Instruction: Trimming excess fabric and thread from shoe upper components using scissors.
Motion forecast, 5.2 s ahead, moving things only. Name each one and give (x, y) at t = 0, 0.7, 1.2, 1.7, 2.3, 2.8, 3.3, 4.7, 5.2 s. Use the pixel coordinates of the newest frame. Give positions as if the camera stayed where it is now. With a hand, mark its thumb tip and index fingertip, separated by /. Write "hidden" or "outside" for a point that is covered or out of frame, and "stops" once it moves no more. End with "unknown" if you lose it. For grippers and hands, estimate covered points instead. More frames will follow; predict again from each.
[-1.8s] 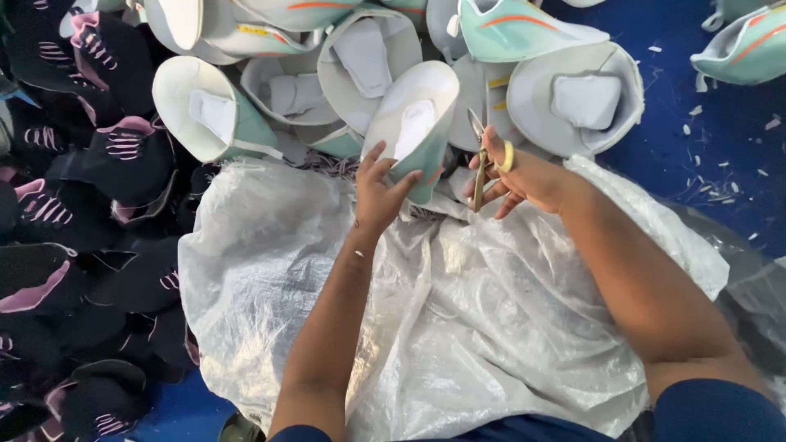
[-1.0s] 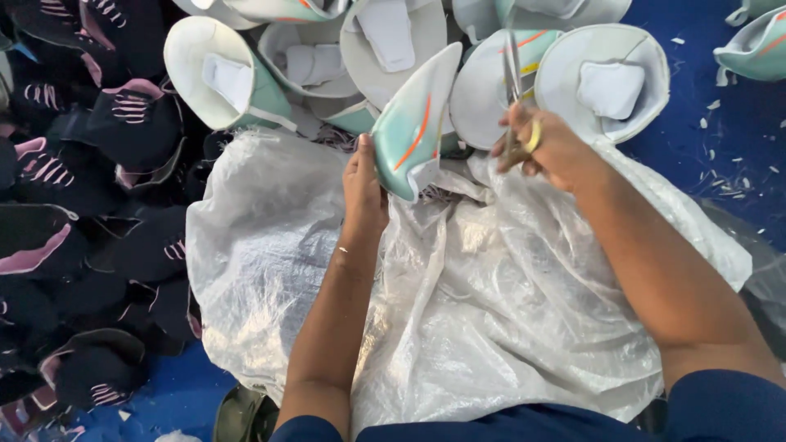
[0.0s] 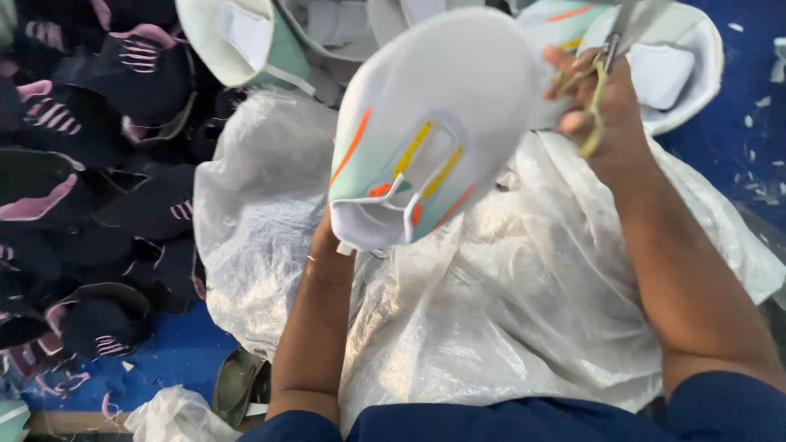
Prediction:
metal scissors with brass handles: (607, 61) (538, 100) (489, 140) (489, 133) (496, 135) (500, 125) (526, 84) (497, 125) (461, 142)
mint and white shoe upper: (430, 123) (414, 96) (373, 106) (382, 122) (377, 115) (389, 102) (376, 80) (361, 76) (354, 110)
left hand: (313, 128)/(364, 99) (379, 132)/(378, 105) (323, 147)/(343, 111) (341, 138)/(338, 112) (334, 134)/(332, 107) (357, 130)/(364, 104) (357, 108)/(360, 88) (373, 124)/(355, 106) (376, 139)/(347, 121)
right hand: (555, 117)/(569, 73) (500, 145)/(521, 129) (493, 181)/(493, 123) (494, 165)/(497, 115) (502, 165)/(503, 119) (514, 149)/(513, 114) (515, 123)/(524, 120) (482, 169)/(498, 119) (486, 181)/(479, 129)

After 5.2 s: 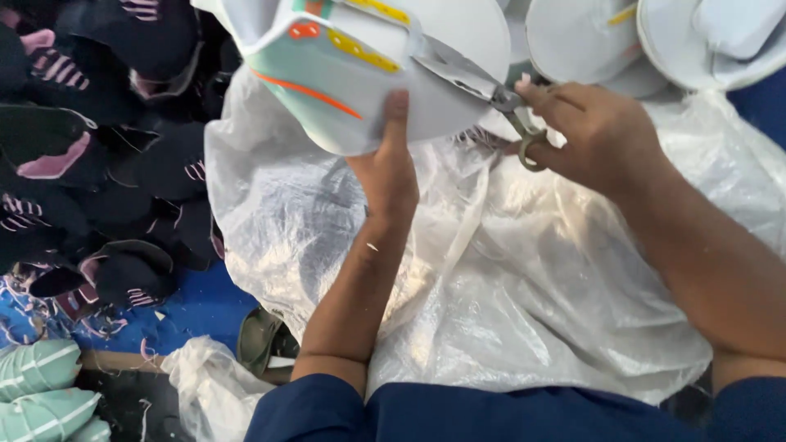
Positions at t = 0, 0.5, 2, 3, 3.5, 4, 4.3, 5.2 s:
metal scissors with brass handles: (497, 98) (497, 107) (495, 114) (633, 60) (523, 160) (520, 116) (496, 140) (494, 124)
mint and white shoe upper: (375, 61) (376, 62) (383, 62) (448, 77) (450, 80) (343, 88) (348, 91) (356, 86)
left hand: (400, 97)/(367, 75) (407, 94)/(376, 73) (420, 100)/(388, 77) (431, 128)/(419, 89) (452, 125)/(468, 107) (356, 110)/(334, 86) (361, 114)/(338, 98) (375, 116)/(347, 102)
right hand: (524, 143)/(520, 82) (516, 153)/(516, 95) (517, 162)/(515, 104) (606, 86)/(588, 31) (509, 172)/(513, 141) (516, 177)/(534, 117) (508, 182)/(514, 133) (499, 177)/(511, 121)

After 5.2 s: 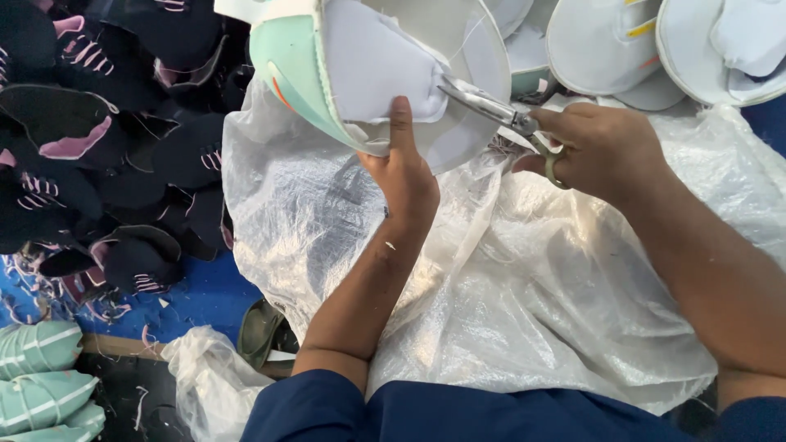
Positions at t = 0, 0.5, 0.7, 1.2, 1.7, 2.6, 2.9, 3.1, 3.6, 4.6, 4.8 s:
metal scissors with brass handles: (516, 120) (517, 127) (529, 119) (521, 122) (521, 122) (565, 119) (531, 133) (593, 104) (623, 63) (525, 113) (547, 126)
mint and white shoe upper: (381, 74) (398, 80) (389, 78) (394, 78) (399, 79) (336, 64) (395, 70) (437, 81) (501, 135) (455, 234) (420, 199)
left hand: (398, 105)/(370, 90) (406, 104)/(383, 86) (398, 105)/(375, 86) (413, 111)/(379, 94) (413, 111)/(386, 92) (392, 108)/(336, 89) (395, 107)/(375, 83) (400, 120)/(407, 84) (433, 162)/(486, 99) (432, 118)/(432, 92) (426, 127)/(427, 102)
right hand: (517, 174)/(533, 118) (526, 164)/(531, 118) (525, 174)/(538, 120) (519, 172)/(533, 117) (518, 173)/(532, 119) (554, 137)/(573, 109) (537, 139)/(563, 117) (550, 135)/(572, 110) (564, 123)/(589, 111) (514, 165)/(520, 134) (523, 170)/(548, 117)

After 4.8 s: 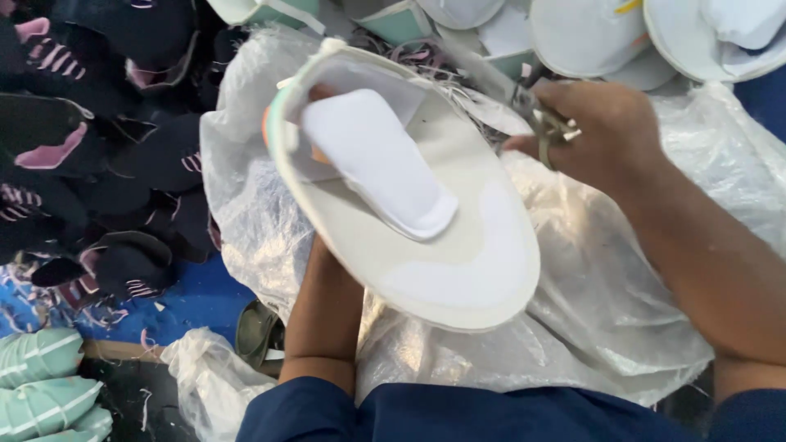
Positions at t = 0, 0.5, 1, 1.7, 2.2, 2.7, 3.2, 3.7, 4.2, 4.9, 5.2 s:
metal scissors with brass handles: (528, 108) (505, 116) (499, 132) (551, 34) (520, 97) (498, 115) (500, 112) (517, 91) (521, 93) (496, 139) (492, 141)
mint and white shoe upper: (403, 190) (424, 207) (402, 203) (541, 195) (312, 128) (382, 140) (386, 149) (312, 96) (380, 174) (390, 253) (393, 252)
left hand: (402, 115)/(403, 87) (394, 167)/(400, 146) (435, 151)/(448, 129) (480, 164)/(496, 152) (468, 143)/(488, 130) (411, 173)/(434, 160) (426, 130)/(469, 113) (379, 133)/(437, 109) (380, 112)/(432, 100) (383, 160)/(412, 146) (396, 113)/(435, 90)
right hand: (505, 155)/(528, 98) (517, 153)/(522, 108) (508, 172)/(514, 136) (522, 112)/(525, 91) (499, 166)/(517, 109) (499, 164)/(518, 126) (503, 161)/(514, 128) (501, 143)/(523, 115) (504, 139)/(534, 108) (501, 204)/(499, 145) (497, 197)/(499, 156)

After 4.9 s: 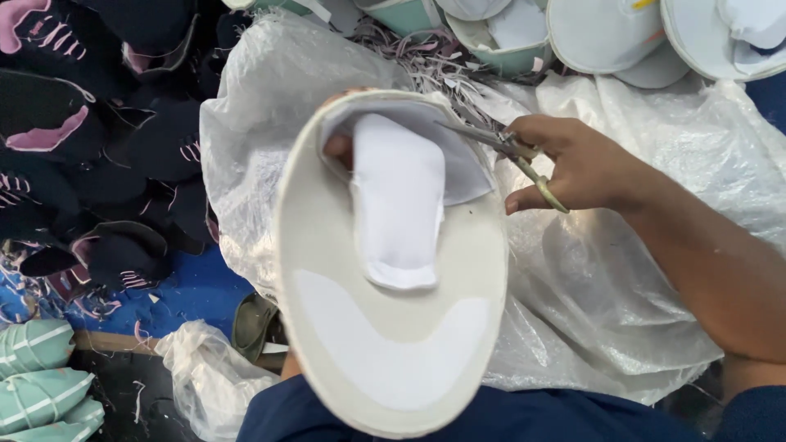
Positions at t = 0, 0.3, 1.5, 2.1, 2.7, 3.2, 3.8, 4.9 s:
metal scissors with brass handles: (506, 145) (502, 147) (568, 111) (614, 60) (547, 91) (579, 65) (527, 109) (525, 112)
mint and white shoe upper: (393, 255) (397, 257) (393, 105) (447, 106) (478, 98) (444, 108) (391, 97) (393, 97)
left hand: (389, 161)/(419, 148) (405, 115)/(445, 93) (451, 145)/(490, 113) (482, 157)/(497, 158) (500, 153)/(503, 160) (476, 147)/(482, 157) (444, 135)/(449, 146) (452, 135)/(459, 145)
right hand: (509, 212)/(509, 151) (505, 205)/(509, 163) (528, 149)/(553, 116) (567, 101)/(596, 84) (539, 112)/(559, 94) (550, 112)/(590, 86) (523, 154)/(553, 98) (522, 159)/(547, 102)

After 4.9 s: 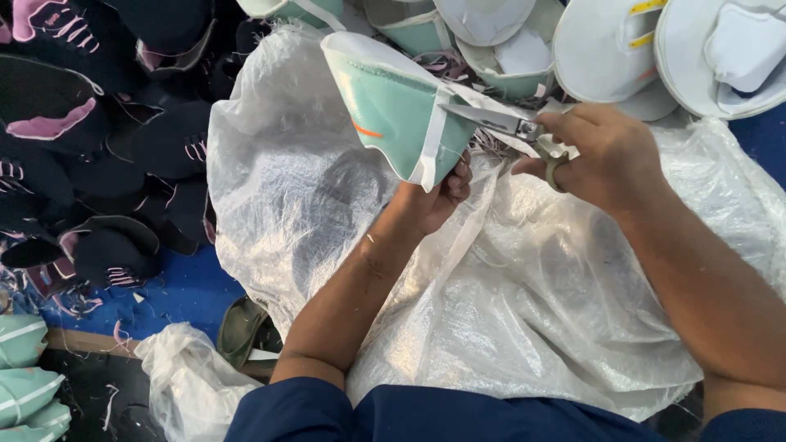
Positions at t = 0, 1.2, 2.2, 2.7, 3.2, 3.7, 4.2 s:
metal scissors with brass handles: (522, 129) (547, 118) (687, 42) (706, 33) (694, 29) (720, 8) outside
mint and white shoe upper: (399, 108) (403, 108) (512, 277) hidden hidden hidden hidden
left hand: (452, 148)/(458, 158) (446, 150)/(453, 158) (444, 204)/(478, 165) (434, 116)/(425, 66) (455, 202)/(454, 188) (449, 210)/(450, 196) (443, 204)/(445, 193)
right hand: (517, 171)/(542, 120) (526, 154)/(550, 117) (614, 91)/(647, 63) (634, 80)/(660, 58) (637, 75)/(660, 59) (691, 59)/(719, 30) outside

